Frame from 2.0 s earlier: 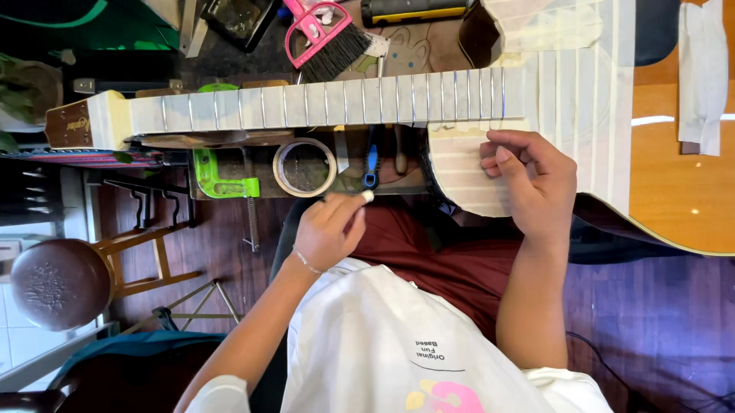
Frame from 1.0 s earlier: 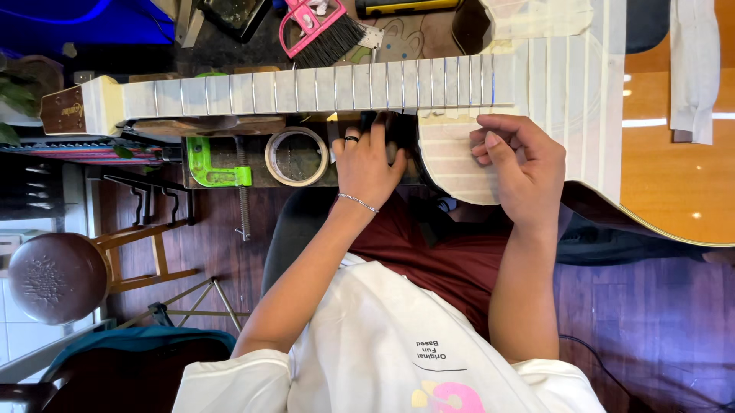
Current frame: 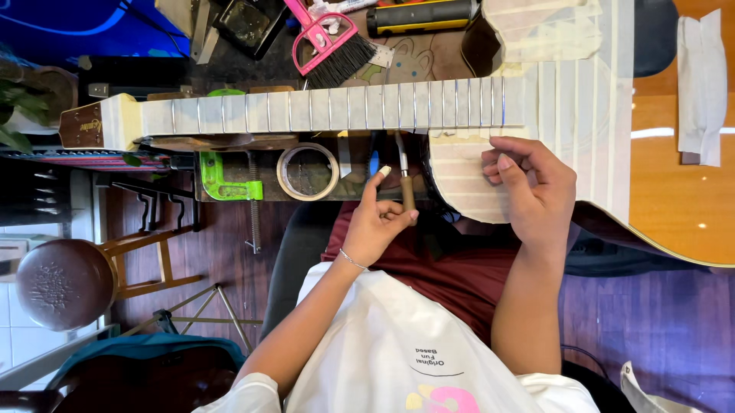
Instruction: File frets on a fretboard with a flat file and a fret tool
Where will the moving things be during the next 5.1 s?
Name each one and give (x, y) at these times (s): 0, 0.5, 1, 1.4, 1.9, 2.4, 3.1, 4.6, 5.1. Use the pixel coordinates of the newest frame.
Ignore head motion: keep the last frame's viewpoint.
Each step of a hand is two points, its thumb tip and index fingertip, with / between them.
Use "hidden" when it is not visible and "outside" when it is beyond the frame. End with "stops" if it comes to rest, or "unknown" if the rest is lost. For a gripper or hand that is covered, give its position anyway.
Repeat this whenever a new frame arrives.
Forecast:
bent metal fret tool with wooden handle: (405, 176) (399, 230) (435, 250) (559, 166) (522, 137) (521, 122) (520, 113) (515, 101) (594, 76)
left hand: (413, 215)/(382, 175) (414, 283)/(415, 253) (441, 290)/(432, 284) (497, 162)/(496, 144) (488, 122)/(495, 98) (489, 120)/(494, 95) (490, 118)/(494, 92) (489, 119)/(493, 93) (487, 118)/(488, 92)
right hand: (504, 157)/(491, 146) (500, 170)/(487, 159) (439, 267)/(443, 239) (555, 188)/(560, 159) (524, 156)/(520, 118) (523, 144)/(520, 104) (528, 131)/(516, 100) (526, 113)/(515, 86) (588, 91)/(600, 36)

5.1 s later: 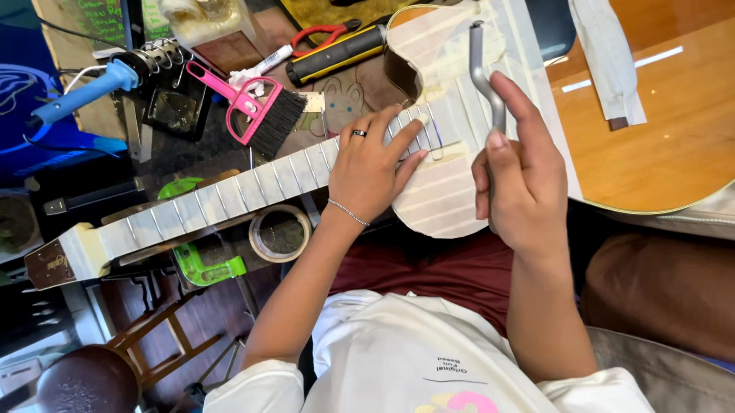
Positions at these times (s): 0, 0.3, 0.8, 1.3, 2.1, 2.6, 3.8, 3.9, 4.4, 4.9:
bent metal fret tool with wooden handle: (498, 117) (518, 156) (516, 184) (413, 273) (352, 199) stops
flat file with blue and black handle: (339, 212) (339, 212) (339, 212) (339, 212) (339, 212) (339, 212) (339, 212) (339, 212) (339, 212) (357, 213)
left hand: (425, 151)/(418, 127) (425, 152)/(405, 118) (394, 165)/(376, 120) (351, 169)/(329, 141) (347, 167)/(327, 140) (347, 165)/(326, 140) (374, 182)/(344, 133) stops
right hand: (496, 134)/(493, 78) (510, 169)/(513, 121) (505, 203)/(516, 152) (428, 293)/(398, 254) (358, 219)/(340, 195) (359, 216)/(338, 195) (359, 219)/(338, 196) (359, 220)/(339, 196) (346, 240)/(329, 216) (346, 224)/(335, 202)

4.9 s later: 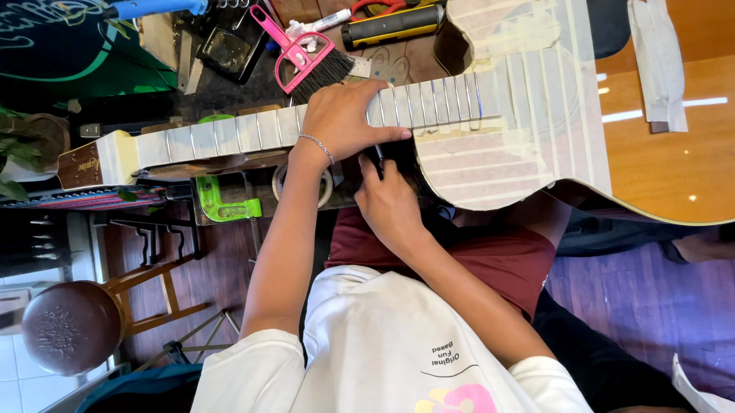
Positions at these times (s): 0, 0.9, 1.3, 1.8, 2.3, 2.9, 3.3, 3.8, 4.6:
flat file with blue and black handle: (385, 165) (431, 161) (424, 160) (422, 154) (417, 140) (417, 130) (416, 132) (421, 153) (416, 132)
left hand: (408, 136)/(385, 90) (397, 130)/(396, 101) (395, 130)/(396, 98) (395, 131)/(401, 99) stops
right hand: (369, 183)/(363, 158) (432, 211)/(445, 168) (419, 221)/(441, 168) (419, 217)/(433, 170) (421, 199)/(425, 155) (421, 190)/(426, 145) (423, 194)/(427, 149) (424, 214)/(428, 166) (422, 192)/(424, 147)

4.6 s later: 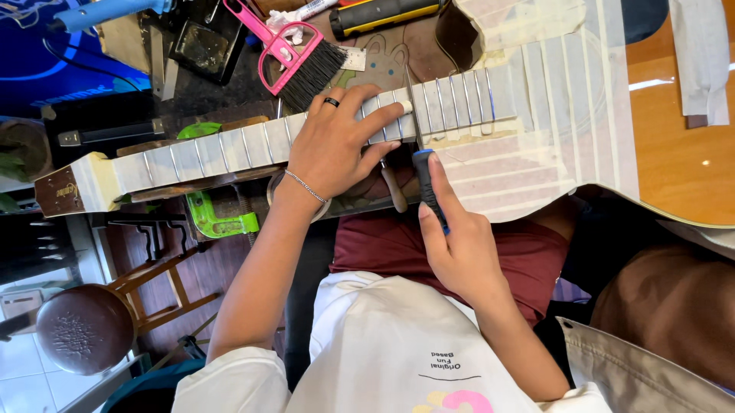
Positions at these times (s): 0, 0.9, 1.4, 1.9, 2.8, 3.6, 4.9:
flat file with blue and black handle: (421, 153) (430, 189) (425, 167) (422, 161) (418, 166) (417, 156) (420, 156)
right hand: (430, 214)/(429, 162) (444, 247)/(441, 197) (431, 227)/(432, 175) (426, 222)/(428, 169) (420, 222)/(417, 182) (415, 211)/(418, 164) (420, 213)/(423, 167)

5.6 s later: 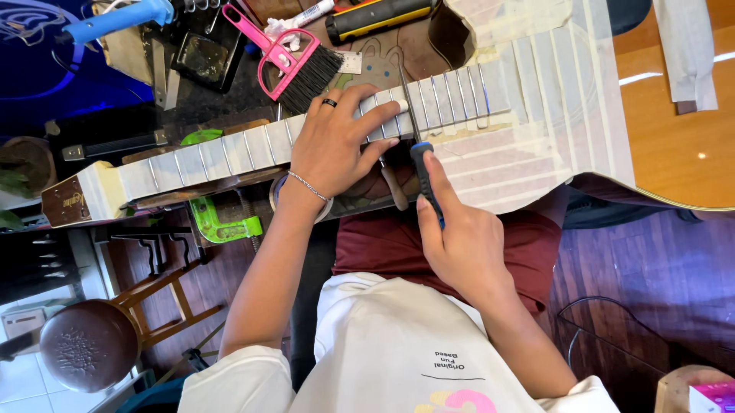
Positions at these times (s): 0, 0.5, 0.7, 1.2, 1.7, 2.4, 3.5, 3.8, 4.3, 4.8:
flat file with blue and black handle: (420, 147) (431, 200) (432, 204) (424, 173) (446, 182) (437, 181) (435, 204) (439, 198) (447, 197) (429, 210)
left hand: (390, 140)/(399, 105) (387, 138)/(395, 131) (388, 137)/(395, 135) (387, 134)/(396, 129) (390, 138)/(395, 133) (392, 136)/(398, 134) (389, 136)/(397, 129) (391, 138)/(390, 114) (391, 138)/(387, 116) (389, 128)/(385, 110)
right hand: (424, 203)/(424, 156) (437, 250)/(439, 213) (436, 254)/(438, 216) (425, 226)/(432, 185) (454, 237)/(461, 192) (454, 231)/(453, 188) (447, 260)/(452, 211) (457, 251)/(457, 204) (458, 253)/(463, 208) (430, 258)/(436, 232)

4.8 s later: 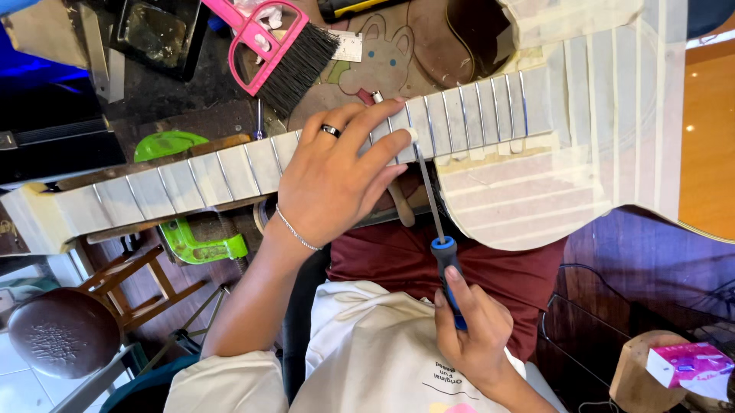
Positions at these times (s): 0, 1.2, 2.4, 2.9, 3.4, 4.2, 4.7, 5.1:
flat file with blue and black handle: (442, 241) (451, 237) (454, 229) (435, 208) (435, 201) (430, 214) (438, 238) (436, 236)
left hand: (405, 161)/(401, 140) (383, 155)/(416, 159) (375, 172)/(386, 153) (364, 160)/(399, 165) (365, 162)/(398, 165) (364, 164)/(401, 164) stops
right hand: (442, 295)/(452, 272) (447, 297)/(464, 261) (471, 292)/(473, 237) (453, 269)/(454, 215) (458, 265)/(453, 208) (440, 273)/(448, 222) (440, 292)/(445, 266) (435, 291)/(441, 262)

